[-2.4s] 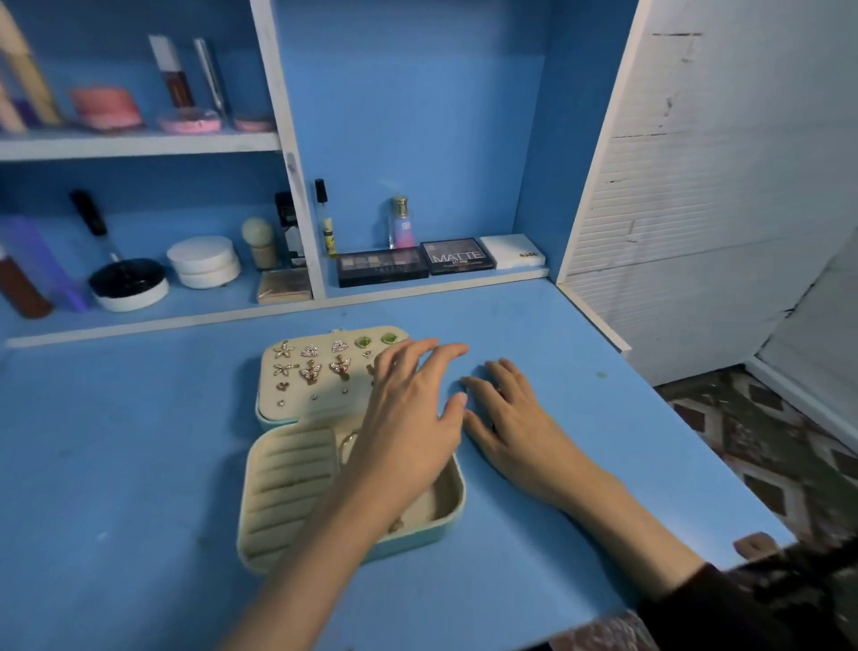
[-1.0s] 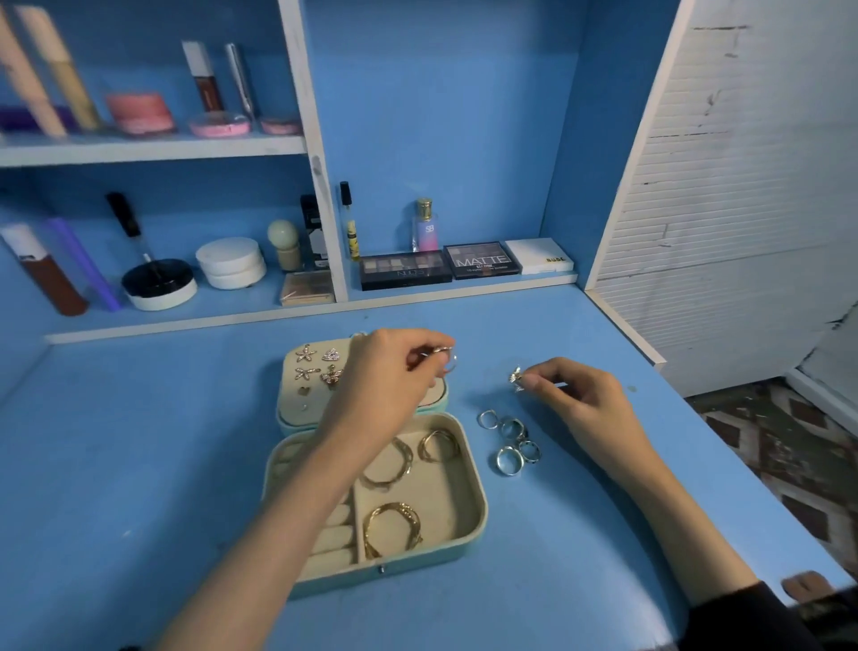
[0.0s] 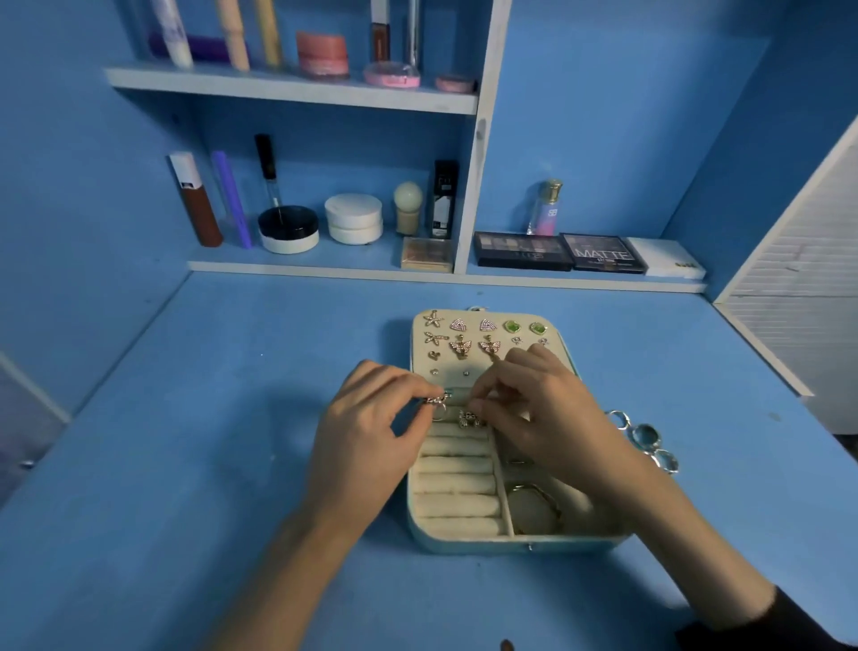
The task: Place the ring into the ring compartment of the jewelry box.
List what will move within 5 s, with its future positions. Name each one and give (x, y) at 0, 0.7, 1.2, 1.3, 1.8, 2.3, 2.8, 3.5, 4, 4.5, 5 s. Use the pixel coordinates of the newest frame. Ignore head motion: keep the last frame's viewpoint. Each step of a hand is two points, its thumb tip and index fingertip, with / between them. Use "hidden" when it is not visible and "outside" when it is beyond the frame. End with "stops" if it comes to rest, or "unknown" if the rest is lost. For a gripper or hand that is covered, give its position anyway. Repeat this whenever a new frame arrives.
ring with round black face: (646, 465) (646, 465) (646, 465) (646, 465) (646, 465) (646, 465) (646, 465) (646, 465) (632, 440) (616, 411) (440, 416)
wide patterned silver ring: (645, 436) (645, 436) (645, 436) (645, 436) (645, 436) (645, 436) (646, 436) (647, 436) (663, 408) (664, 396) (512, 420)
left hand: (431, 394)/(431, 395) (423, 395)/(423, 412) (434, 419)/(431, 427) (439, 420)/(435, 430) (445, 417)/(441, 410) (443, 425)/(441, 422) (428, 439)/(466, 423) (599, 397)/(612, 394) (670, 431)/(669, 415) (608, 398)/(616, 399) (447, 433)/(466, 408)
right hand: (468, 403)/(471, 400) (471, 406)/(479, 407) (472, 406)/(482, 408) (471, 406)/(481, 408) (470, 405)/(475, 410) (464, 406)/(475, 408) (525, 360)/(518, 371) (639, 427)/(654, 435) (667, 402)/(675, 414) (657, 406)/(662, 382) (515, 438)/(505, 411)

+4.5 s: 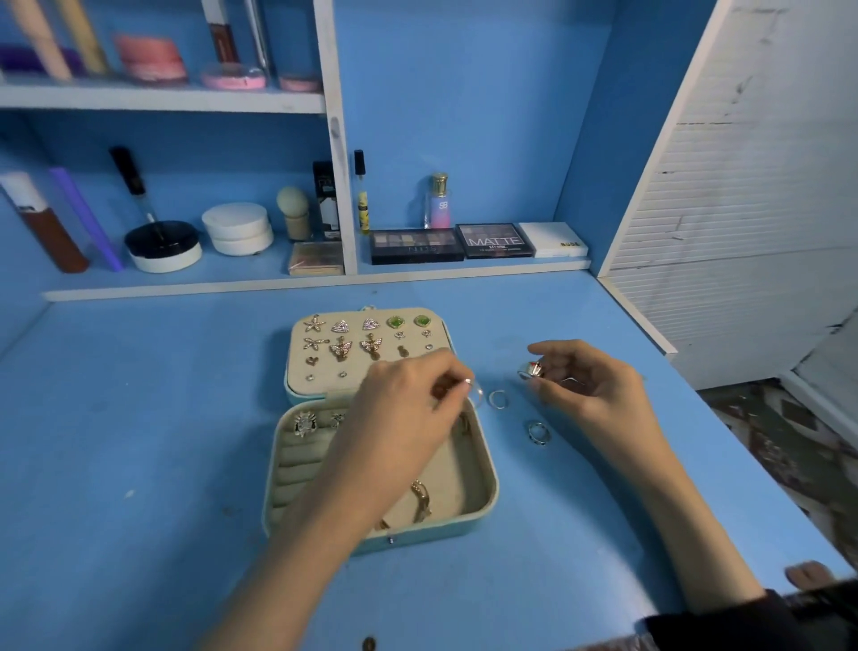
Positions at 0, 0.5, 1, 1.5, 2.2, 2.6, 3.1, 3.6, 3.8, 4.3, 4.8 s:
ring with round black face: (473, 392) (292, 423) (292, 445) (297, 450) (302, 455) hidden hidden hidden hidden hidden (295, 458)
wide patterned silver ring: (531, 370) (373, 416) (334, 448) (332, 455) (335, 457) (336, 456) (336, 456) (337, 455) (339, 450) stops
silver openwork band ring: (538, 432) (538, 432) (538, 432) (538, 432) (538, 432) (538, 432) (538, 432) (538, 432) (538, 432) (538, 432) (546, 397)
left hand: (467, 381)/(475, 381) (309, 439)/(316, 411) (310, 463)/(320, 431) (313, 461)/(320, 432) (319, 448)/(324, 443) (320, 441)/(330, 435) (320, 437)/(334, 425) (318, 439)/(325, 435) (319, 440)/(322, 438) (455, 405)/(464, 393) (514, 384)/(506, 364)
right hand: (526, 381)/(526, 358) (377, 433)/(365, 408) (336, 461)/(314, 442) (335, 460)/(320, 454) (334, 461)/(323, 456) (337, 458)/(324, 459) (337, 444)/(331, 454) (335, 444)/(332, 454) (342, 451)/(323, 445) (535, 432)/(522, 414) (539, 399)/(530, 384)

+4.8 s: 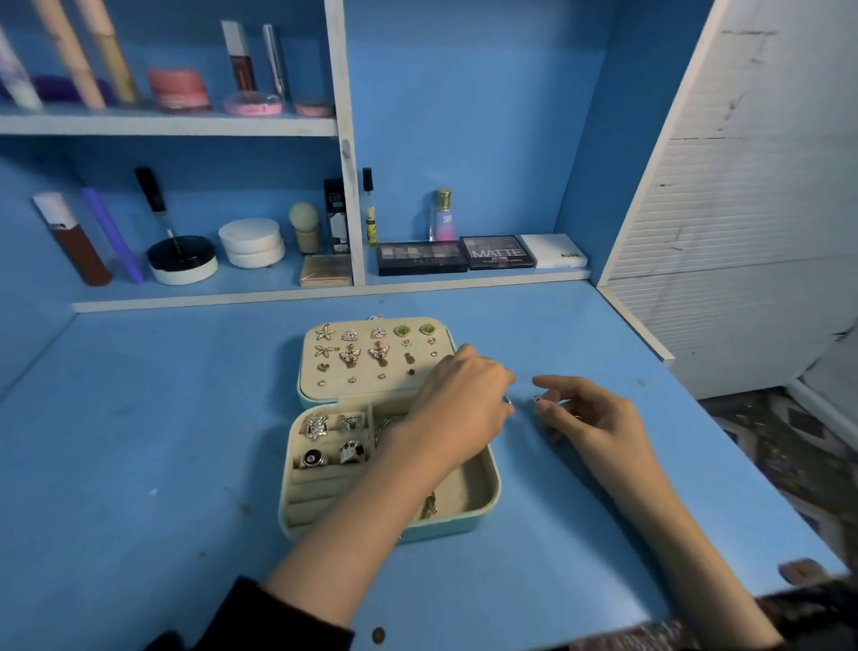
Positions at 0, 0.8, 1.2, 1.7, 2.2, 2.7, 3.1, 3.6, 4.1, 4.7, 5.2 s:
thin silver ring: (507, 401) (461, 379) (344, 424) (317, 424) (319, 428) (318, 440) (321, 494) hidden hidden (304, 485) (309, 502)
silver openwork band ring: (547, 401) (539, 398) (394, 436) (340, 488) (340, 494) (340, 494) (337, 497) (341, 495) (351, 490) stops
left hand: (515, 389)/(508, 370) (473, 387)/(488, 374) (343, 434)/(356, 413) (315, 429)/(316, 412) (316, 433)/(319, 415) (320, 448)/(317, 431) (329, 493)/(332, 479) (319, 477)/(341, 478) (310, 490)/(312, 498) (298, 492)/(303, 485) (256, 523)/(289, 549)
right hand: (540, 404)/(531, 388) (540, 401)/(527, 388) (393, 446)/(379, 432) (343, 497)/(328, 484) (349, 502)/(331, 495) (348, 498)/(332, 497) (348, 500)/(333, 500) (351, 499)/(337, 501) (335, 510)/(336, 505) (309, 490)/(315, 489) (322, 493)/(328, 502)

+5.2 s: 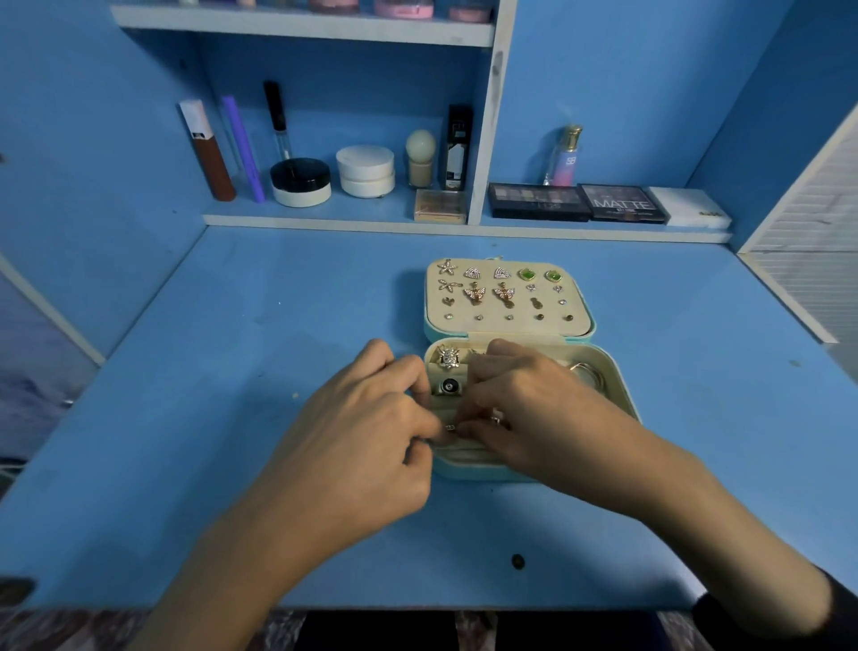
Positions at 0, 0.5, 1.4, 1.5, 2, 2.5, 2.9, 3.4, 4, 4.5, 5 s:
mint green jewelry box: (520, 373) (520, 373) (520, 373) (520, 373) (520, 373) (520, 373) (520, 373) (520, 373) (520, 373) (520, 373) (520, 355)
silver flower ring: (448, 358) (448, 358) (448, 358) (448, 358) (450, 355) (453, 358) (465, 337) stops
ornate silver ring: (483, 358) (483, 358) (483, 358) (483, 358) (481, 357) (483, 361) (499, 339) stops
wide patterned silver ring: (486, 386) (486, 386) (485, 393) (484, 393) (498, 374) stops
thin silver ring: (449, 428) (459, 425) (462, 406) stops
left hand: (415, 437)/(432, 467) (461, 429)/(466, 436) (460, 383)/(470, 377) (463, 384)/(474, 380) (464, 354)/(463, 337) (465, 358)/(462, 348) (464, 350)/(474, 331) (517, 398)/(528, 393) (421, 327)/(432, 296) (429, 298)/(443, 271) (433, 284)/(444, 259)
right hand: (465, 421)/(464, 432) (494, 428)/(485, 430) (486, 397)/(480, 399) (486, 397)/(476, 398) (477, 358)/(469, 349) (480, 365)/(481, 364) (551, 345)/(528, 343) (558, 405)/(546, 404) (600, 338)/(588, 319) (592, 304)/(576, 286) (585, 294)/(573, 277)

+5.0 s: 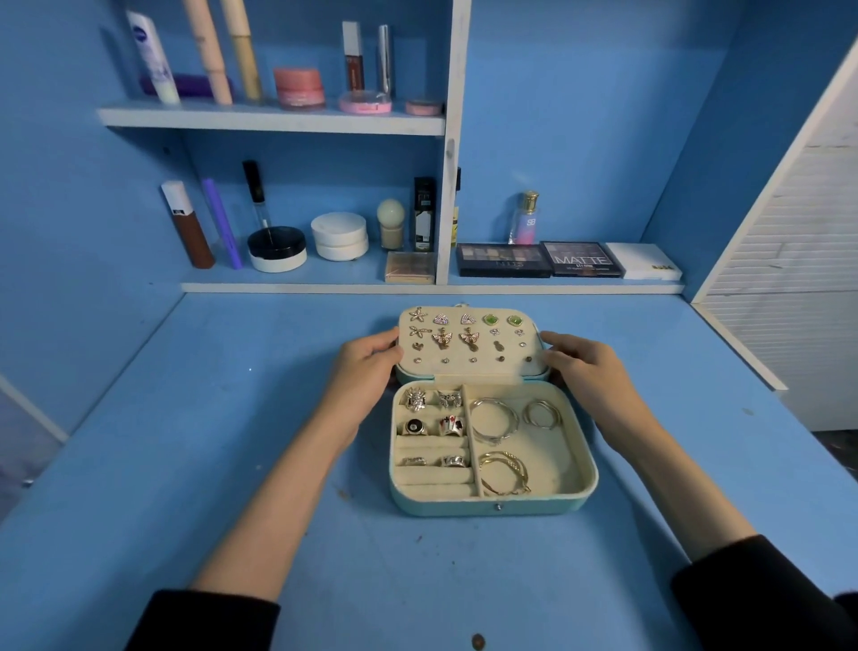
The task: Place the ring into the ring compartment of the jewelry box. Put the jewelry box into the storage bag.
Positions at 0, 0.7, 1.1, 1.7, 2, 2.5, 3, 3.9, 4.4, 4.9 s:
mint green jewelry box: (484, 415) (486, 401) (487, 421) (487, 420) (485, 415) (487, 404) (491, 407) (489, 441) (479, 384) (479, 384)
left hand: (399, 347)/(410, 322) (395, 321)/(396, 310) (401, 356)/(401, 344) (369, 391)/(385, 371) (392, 340)/(392, 320) (400, 317)/(406, 294) (398, 318)/(413, 275) (448, 525)/(437, 432) (438, 442)/(416, 331) (437, 446)/(397, 343)
right hand: (545, 351)/(535, 334) (549, 309)/(550, 301) (572, 342)/(575, 338) (603, 396)/(582, 376) (546, 339)/(537, 333) (547, 316)/(539, 303) (581, 322)/(576, 302) (530, 514)/(503, 434) (515, 437)/(490, 372) (504, 437)/(481, 366)

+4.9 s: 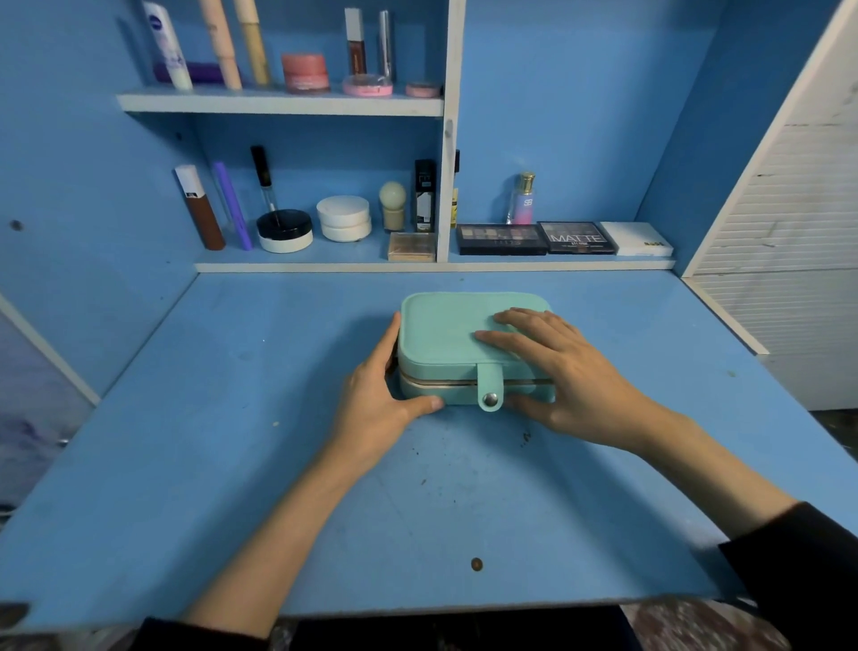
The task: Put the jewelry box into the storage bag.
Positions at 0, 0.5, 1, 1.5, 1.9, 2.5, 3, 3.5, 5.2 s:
mint green jewelry box: (477, 348) (479, 348) (476, 346) (476, 348) (482, 343) hidden hidden (483, 358) (621, 342)
tan insulated storage bag: hidden hidden hidden hidden hidden outside outside (327, 146) (397, 258)
left hand: (439, 406)/(401, 311) (457, 405)/(437, 304) (422, 408)/(468, 329) (417, 411)/(469, 331) (399, 315)/(437, 244) outside unknown
right hand: (501, 395)/(479, 330) (501, 402)/(480, 336) (481, 398)/(476, 341) (481, 395)/(479, 338) (506, 364)/(478, 281) outside outside (457, 375)/(439, 283) (631, 222)/(617, 218)

